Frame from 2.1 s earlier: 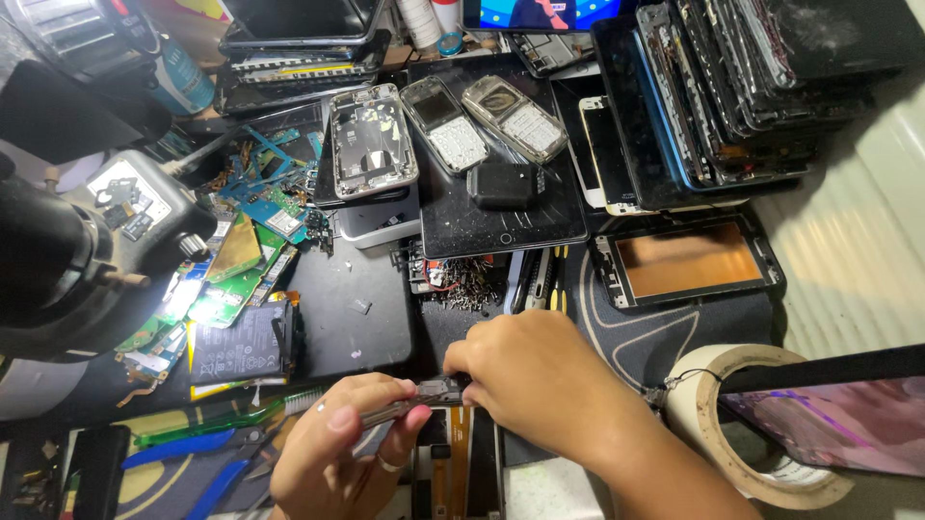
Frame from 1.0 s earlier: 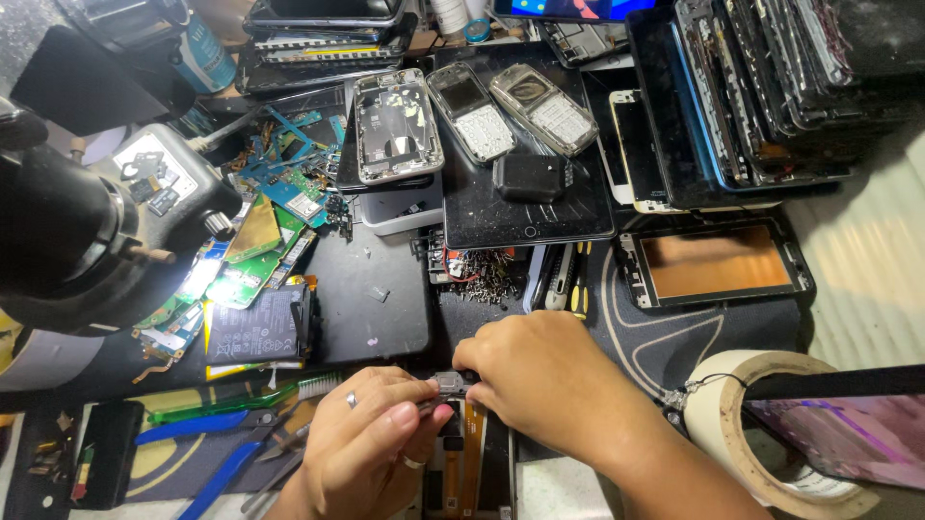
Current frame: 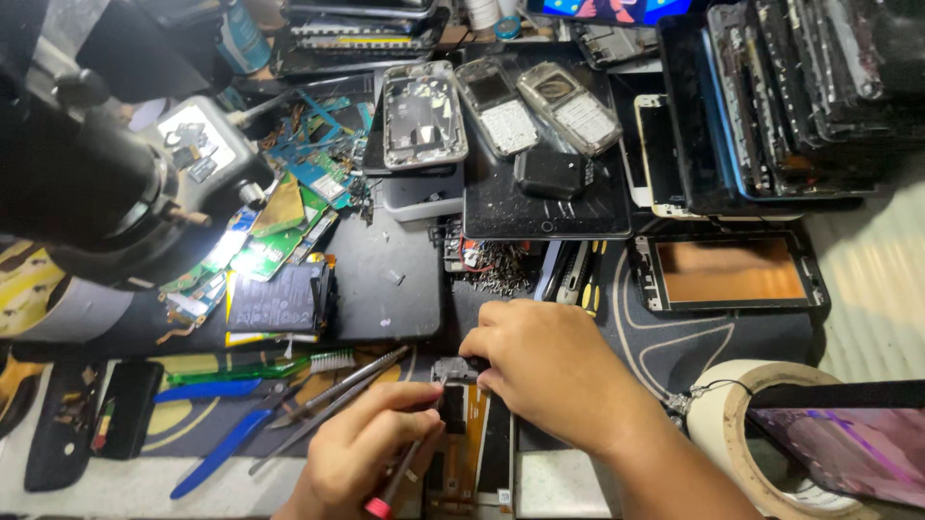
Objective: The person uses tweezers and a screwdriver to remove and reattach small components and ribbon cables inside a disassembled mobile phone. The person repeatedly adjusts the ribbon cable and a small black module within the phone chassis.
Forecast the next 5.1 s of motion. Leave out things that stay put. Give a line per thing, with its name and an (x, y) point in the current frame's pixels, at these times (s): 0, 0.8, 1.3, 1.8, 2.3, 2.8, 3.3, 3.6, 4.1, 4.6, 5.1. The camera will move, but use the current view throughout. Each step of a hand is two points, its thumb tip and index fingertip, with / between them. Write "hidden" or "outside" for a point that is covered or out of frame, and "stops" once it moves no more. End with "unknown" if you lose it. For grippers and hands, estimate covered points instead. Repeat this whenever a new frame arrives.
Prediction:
red-capped precision screwdriver: (405, 459) (399, 437) (403, 445) (405, 446) (350, 422) (383, 415) (375, 424) stops
thin flat metal pry tool: (321, 417) (321, 417) (321, 417) (321, 417) (321, 417) (321, 417) (326, 411) (317, 410) (362, 433) (409, 454) (426, 450)
left hand: (431, 442)/(430, 413) (437, 420)/(428, 410) (443, 427)/(432, 414) (442, 428)/(432, 418) (354, 441)/(351, 397) (371, 449)/(368, 414) (317, 433)/(323, 404) (311, 432)/(307, 409) (414, 421)/(378, 397) (435, 437)/(411, 427) (446, 438)/(422, 429)
right hand: (479, 380)/(475, 362) (483, 381)/(476, 364) (482, 381)/(475, 361) (513, 363)/(475, 348) (481, 378)/(477, 356) (478, 382)/(474, 358) (478, 382)/(474, 358) (478, 381)/(474, 357) (478, 388)/(464, 357) (483, 378)/(469, 358) (492, 369)/(471, 359)

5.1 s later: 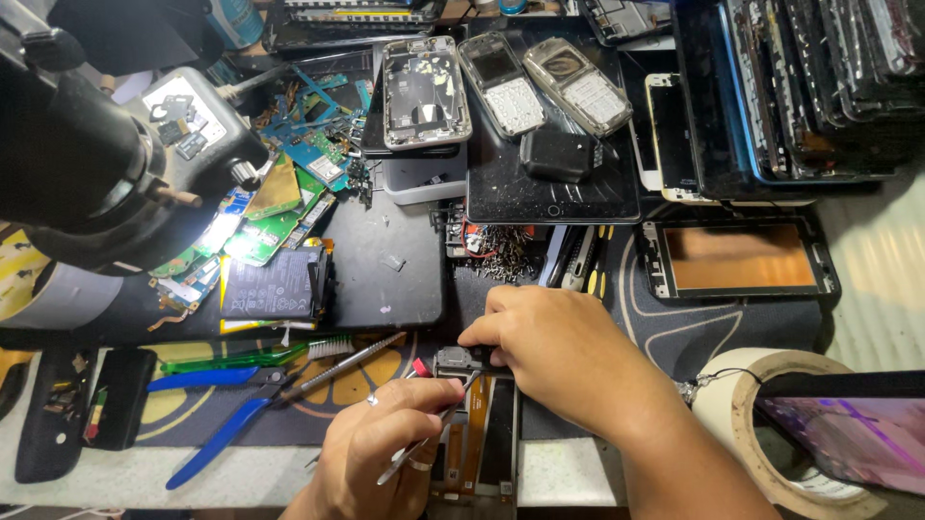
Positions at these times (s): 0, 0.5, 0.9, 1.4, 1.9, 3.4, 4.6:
thin flat metal pry tool: (422, 436) (438, 391) (433, 348) (449, 301) (444, 382) (410, 432) (485, 458)
left hand: (444, 423)/(420, 414) (452, 390)/(442, 369) (454, 366)/(446, 344) (462, 337)/(447, 282) (454, 382)/(449, 355) (439, 416)/(438, 403) (462, 414)/(470, 377)

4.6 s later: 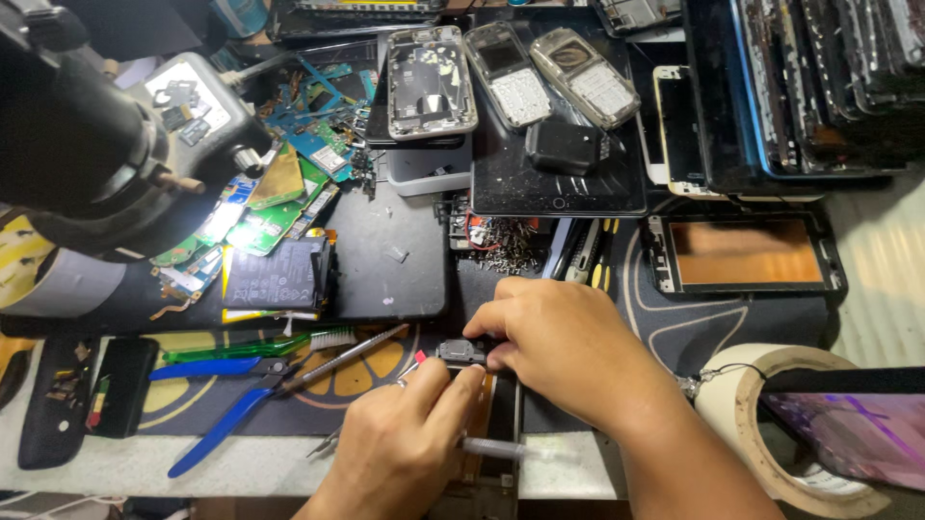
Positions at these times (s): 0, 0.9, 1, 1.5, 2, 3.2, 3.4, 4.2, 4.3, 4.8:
thin flat metal pry tool: (488, 448) (505, 436) (460, 461) (353, 381) (314, 369) (374, 311) stops
silver scalpel-like blade tool: hidden hidden hidden hidden hidden (404, 271) (404, 264) (389, 455) (402, 463) (440, 473)
left hand: (466, 404)/(474, 368) (461, 402)/(460, 386) (427, 427)/(432, 407) (335, 398)/(331, 379) (341, 391)/(330, 375) (386, 322)/(373, 310) (393, 315)/(368, 308) (435, 427)/(437, 392) (437, 430)/(439, 391) (452, 446)/(465, 401)
right hand: (489, 360)/(471, 329) (493, 370)/(480, 335) (493, 373)/(477, 335) (490, 306)/(477, 283) (491, 286)/(468, 253) (442, 314)/(453, 305) (445, 313)/(456, 301) (478, 350)/(473, 326) (491, 360)/(475, 327) (501, 368)/(475, 332)

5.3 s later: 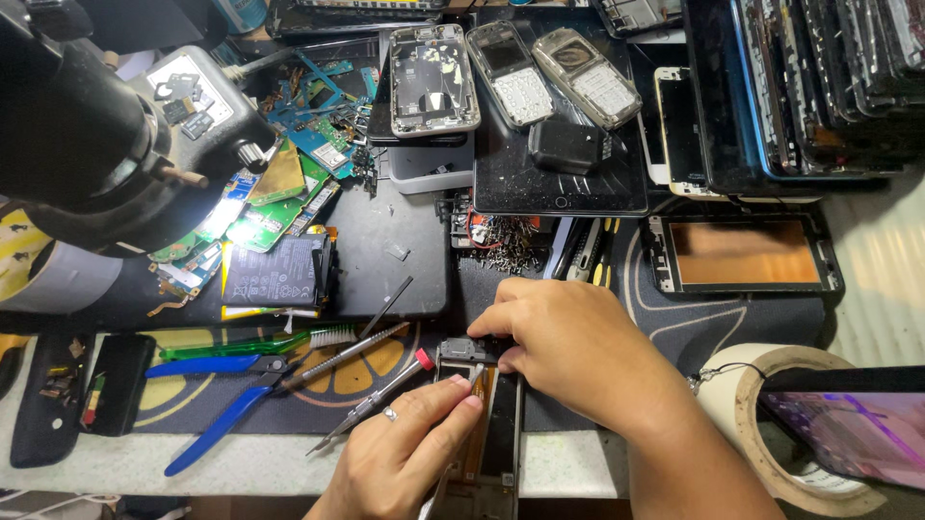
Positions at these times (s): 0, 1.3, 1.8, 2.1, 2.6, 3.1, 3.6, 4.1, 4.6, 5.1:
silver scalpel-like blade tool: (441, 469) (471, 388) (469, 384) (471, 378) (475, 384) (471, 383) (471, 387) stops
small black speaker module: (467, 350) (464, 347) (466, 332) (472, 310) (500, 189) hidden hidden hidden (380, 241) (348, 267)
left hand: (455, 440)/(468, 398) (475, 424)/(465, 417) (471, 418)/(460, 415) (469, 417)/(463, 409) (477, 407)/(468, 414) (468, 419)/(461, 407) (463, 420)/(462, 405) (469, 412)/(460, 411) (469, 409)/(468, 411) (472, 406)/(462, 416)
right hand: (501, 366)/(475, 328) (496, 357)/(478, 330) (502, 333)/(488, 317) (506, 303)/(486, 282) (538, 249)/(516, 214) (484, 323)/(455, 285) (474, 325)/(455, 284) (475, 280)/(474, 254) (385, 301)/(370, 280) (437, 269)/(399, 233)

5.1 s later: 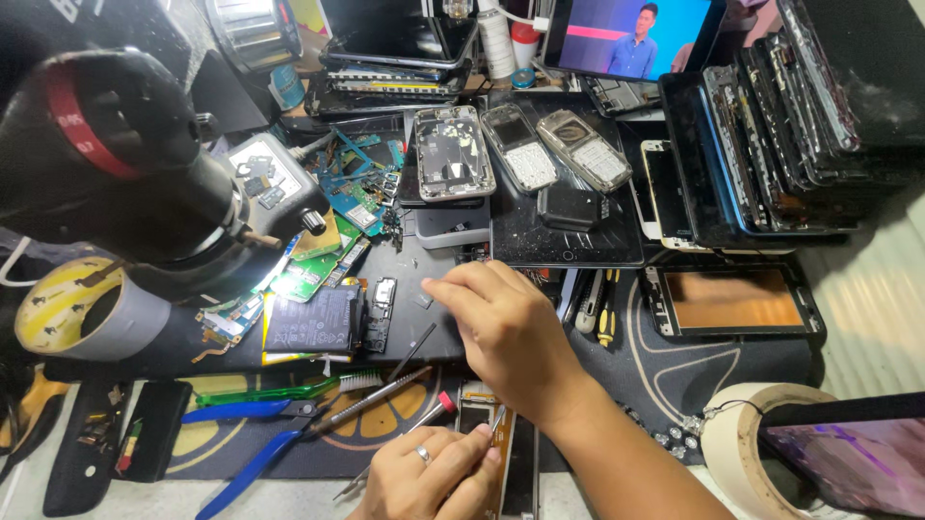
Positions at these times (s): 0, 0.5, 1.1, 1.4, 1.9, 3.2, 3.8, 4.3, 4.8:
silver scalpel-like blade tool: (494, 426) (495, 426) (498, 427) (496, 426) hidden (480, 469) (507, 424) (510, 422) (508, 416)
left hand: (491, 442)/(483, 451) (489, 445)/(484, 451) (495, 446)/(489, 456) (497, 448)/(490, 455) (494, 444)/(487, 453) (483, 465)/(486, 442) (493, 473)/(496, 452) (498, 462)/(496, 449) (504, 451)/(497, 449)
right hand: (458, 315)/(426, 284) (461, 321)/(418, 288) (469, 340)/(482, 330) (481, 317)/(489, 308) (426, 301)/(420, 294) (531, 401)/(523, 373) (534, 396)/(524, 380) stops

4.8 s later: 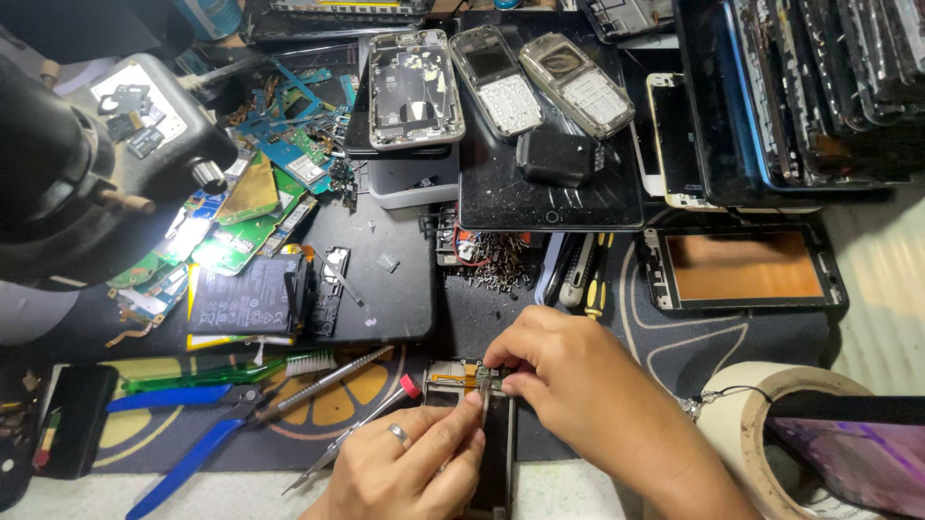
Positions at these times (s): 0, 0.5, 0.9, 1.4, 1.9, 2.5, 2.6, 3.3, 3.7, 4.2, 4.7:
open phone chassis with orange ribbon cables: (487, 445) (479, 443) (463, 448) (463, 447) (469, 447) (471, 448) (471, 448) (470, 449) (475, 449) (469, 451) (468, 454)
silver scalpel-like blade tool: (480, 402) (470, 427) (408, 425) (421, 420) (443, 413) (457, 399) (458, 399) (455, 403) (465, 410) (449, 413) (420, 452)
left hand: (474, 441)/(465, 440) (471, 446)/(446, 465) (422, 436)/(396, 458) (429, 445)/(418, 429) (442, 461)/(437, 419) (444, 454)/(443, 420) (446, 448)/(442, 417) (451, 438)/(439, 427) (460, 452)/(454, 432) (449, 454)/(437, 428) (444, 444)/(427, 440)
right hand: (509, 379)/(498, 360) (502, 383)/(499, 372) (502, 387)/(497, 379) (507, 380)/(501, 372) (518, 363)/(501, 330) (498, 394)/(493, 352) (499, 395)/(484, 354) (499, 390)/(486, 353) (505, 387)/(495, 362) (493, 386)/(501, 375) (483, 394)/(489, 376)

